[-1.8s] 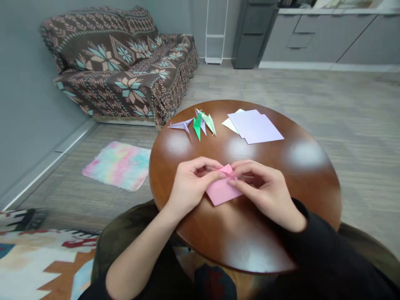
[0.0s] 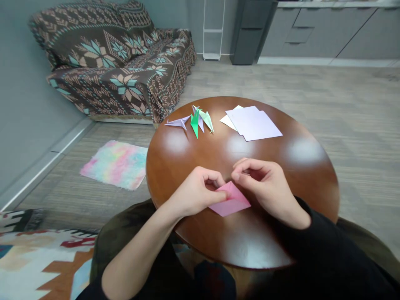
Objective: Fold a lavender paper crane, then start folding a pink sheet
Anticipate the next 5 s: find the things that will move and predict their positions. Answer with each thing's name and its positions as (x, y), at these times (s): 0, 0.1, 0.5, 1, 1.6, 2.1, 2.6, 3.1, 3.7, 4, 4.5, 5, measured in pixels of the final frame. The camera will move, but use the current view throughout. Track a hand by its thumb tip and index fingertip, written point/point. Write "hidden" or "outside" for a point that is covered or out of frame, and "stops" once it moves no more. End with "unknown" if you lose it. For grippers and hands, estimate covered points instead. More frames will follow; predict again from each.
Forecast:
pink folded origami paper: (229, 199) (231, 200) (227, 196) (227, 190) (226, 193) (231, 191) (228, 173) (226, 171) (226, 172) (224, 169) (236, 176) (208, 156)
left hand: (232, 200)/(224, 199) (233, 199)/(225, 198) (231, 196)/(220, 196) (234, 190)/(224, 190) (230, 189)/(225, 189) (229, 194)/(218, 195) (232, 182)/(223, 173) (229, 174)/(220, 168) (227, 172)/(225, 167) (216, 162)/(212, 165) (233, 173)/(227, 178) (207, 153)/(202, 154)
right hand: (232, 176)/(235, 180) (234, 172)/(237, 176) (227, 183)/(230, 190) (227, 184)/(231, 187) (227, 184)/(231, 190) (232, 177)/(236, 185) (247, 156)/(240, 166) (228, 177)/(227, 180) (230, 179)/(225, 178) (230, 178)/(230, 180) (232, 179)/(230, 178) (236, 174)/(237, 175)

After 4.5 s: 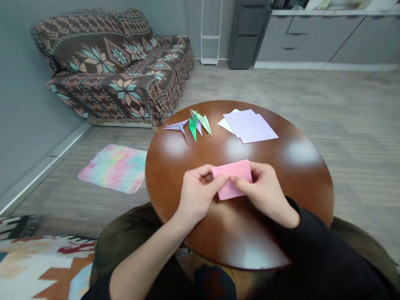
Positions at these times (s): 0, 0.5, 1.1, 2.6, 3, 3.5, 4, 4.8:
pink folded origami paper: (233, 178) (205, 159) (219, 167) (221, 163) (223, 169) (223, 170) (223, 169) (229, 168)
left hand: (229, 175)/(224, 180) (204, 156)/(199, 157) (223, 169)/(222, 163) (209, 158)/(203, 145) (214, 162)/(209, 159) (214, 163)/(209, 157) (214, 163)/(211, 160) (223, 178)/(226, 160)
right hand: (229, 181)/(227, 180) (233, 176)/(234, 177) (227, 174)/(230, 181) (232, 166)/(233, 175) (235, 165)/(238, 179) (239, 168)/(232, 179) (232, 166)/(239, 165) (237, 161)/(239, 172)

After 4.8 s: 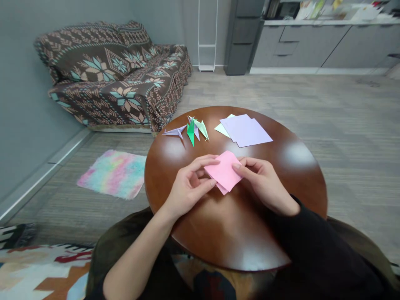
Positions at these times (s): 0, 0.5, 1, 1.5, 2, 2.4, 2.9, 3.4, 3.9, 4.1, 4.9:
pink folded origami paper: (224, 172) (219, 173) (218, 179) (218, 178) (229, 184) (229, 185) (226, 181) (226, 183) (220, 179) (221, 179) (230, 186)
left hand: (218, 181)/(221, 164) (214, 172)/(214, 167) (218, 178)/(219, 169) (219, 177)/(217, 167) (226, 186)/(227, 179) (227, 185)/(229, 180) (228, 186)/(227, 175) (224, 183)/(226, 178) (219, 177)/(220, 173) (217, 177)/(219, 174) (223, 182)/(226, 182)
right hand: (232, 165)/(234, 175) (233, 169)/(234, 152) (227, 178)/(223, 179) (227, 180)/(221, 182) (227, 177)/(230, 158) (222, 178)/(227, 180) (226, 176)/(236, 166) (225, 177)/(228, 178) (239, 169)/(237, 177) (240, 172)/(234, 175) (231, 179)/(230, 176)

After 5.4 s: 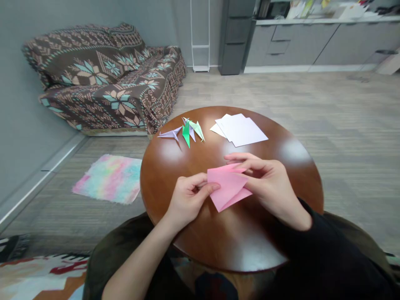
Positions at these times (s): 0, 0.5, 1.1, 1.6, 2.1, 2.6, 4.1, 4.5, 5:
pink folded origami paper: (227, 186) (227, 184) (227, 177) (225, 178) (223, 176) (226, 178) (212, 190) (210, 193) (211, 195)
left hand: (219, 185)/(221, 185) (218, 184)/(221, 185) (222, 185)/(223, 183) (221, 184)/(222, 181) (217, 183)/(220, 180) (220, 187)/(223, 184) (218, 185)/(218, 183) (220, 188)/(216, 192) (221, 190)/(217, 190)
right hand: (229, 177)/(234, 179) (230, 176)/(232, 177) (229, 176)/(234, 178) (236, 168)/(239, 170) (236, 172)/(238, 169) (235, 174)/(238, 176) (226, 184)/(225, 179) (228, 183)/(231, 184) (228, 186)/(229, 189)

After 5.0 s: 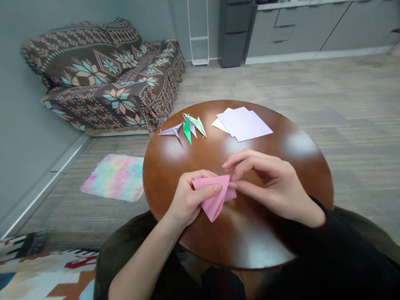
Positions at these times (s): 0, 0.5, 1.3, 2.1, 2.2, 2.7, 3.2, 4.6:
pink folded origami paper: (214, 193) (223, 202) (229, 196) (227, 188) (224, 188) (221, 194) (228, 190) (227, 196)
left hand: (224, 188)/(220, 187) (228, 196)/(227, 195) (226, 192)/(227, 192) (219, 188)/(219, 191) (222, 192)/(222, 191) (219, 196)/(225, 194) (215, 191)/(216, 190) (220, 197)/(221, 199)
right hand: (231, 183)/(233, 186) (233, 189)/(233, 185) (239, 191)/(238, 195) (242, 187)/(240, 191) (238, 188)/(237, 193) (231, 193)/(237, 198) (241, 189)/(240, 193) (232, 196)/(229, 200)

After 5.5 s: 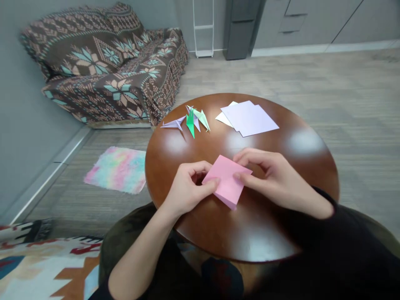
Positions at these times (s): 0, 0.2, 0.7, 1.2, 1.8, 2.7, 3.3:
pink folded origami paper: (227, 180) (226, 184) (235, 185) (243, 174) (223, 161) (223, 182) (229, 182)
left hand: (223, 183)/(220, 182) (223, 185)/(224, 182) (222, 188)/(221, 188) (210, 176)/(214, 176) (218, 167)/(212, 163) (229, 183)/(223, 174) (231, 183)/(223, 178)
right hand: (236, 179)/(238, 181) (234, 181)/(236, 186) (241, 178)/(245, 184) (250, 169)/(252, 174) (245, 159)/(238, 145) (233, 177)/(237, 177) (238, 181)/(234, 180)

